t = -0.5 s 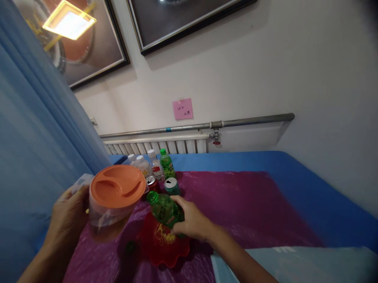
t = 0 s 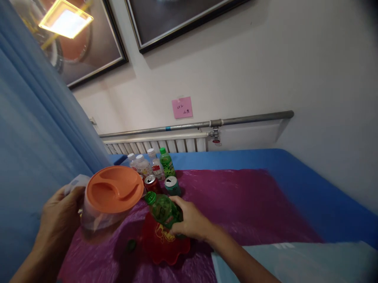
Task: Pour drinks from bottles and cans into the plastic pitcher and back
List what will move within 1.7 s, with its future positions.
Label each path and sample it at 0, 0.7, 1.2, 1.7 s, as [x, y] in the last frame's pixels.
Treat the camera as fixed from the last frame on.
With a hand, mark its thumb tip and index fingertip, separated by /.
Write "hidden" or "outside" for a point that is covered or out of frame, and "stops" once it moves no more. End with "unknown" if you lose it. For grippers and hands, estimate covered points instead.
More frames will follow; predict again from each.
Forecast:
left hand: [92, 189]/[91, 190] [87, 191]/[86, 188] [86, 189]/[86, 185] [84, 190]/[82, 187]

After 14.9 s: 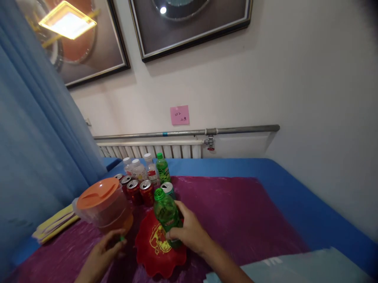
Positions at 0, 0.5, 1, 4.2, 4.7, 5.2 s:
green plastic bottle: [168, 216] [158, 220] [159, 221] [253, 172] stops
green bottle cap: [123, 240] [143, 195] [146, 198] [256, 152] stops
green plastic bottle: [163, 169] [163, 169] [163, 169] [165, 162] [146, 208] [150, 222]
left hand: [125, 236]/[126, 233] [142, 195]/[135, 196] [143, 202]/[141, 196] unknown
right hand: [168, 236]/[165, 205] [161, 249]/[159, 212] [159, 251]/[158, 213] [159, 167]/[164, 161] [149, 229]/[146, 204] [162, 249]/[152, 216]

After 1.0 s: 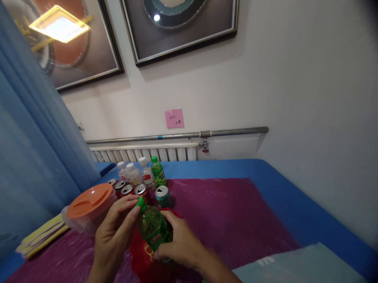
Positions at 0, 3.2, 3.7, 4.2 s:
green plastic bottle: [154, 226] [246, 173] stops
green bottle cap: [141, 203] [247, 153] stops
green plastic bottle: [158, 172] [160, 165] [140, 214] [144, 228]
right hand: [154, 258]/[153, 218] [155, 171]/[159, 165] [143, 236]/[140, 210] [156, 256]/[147, 222]

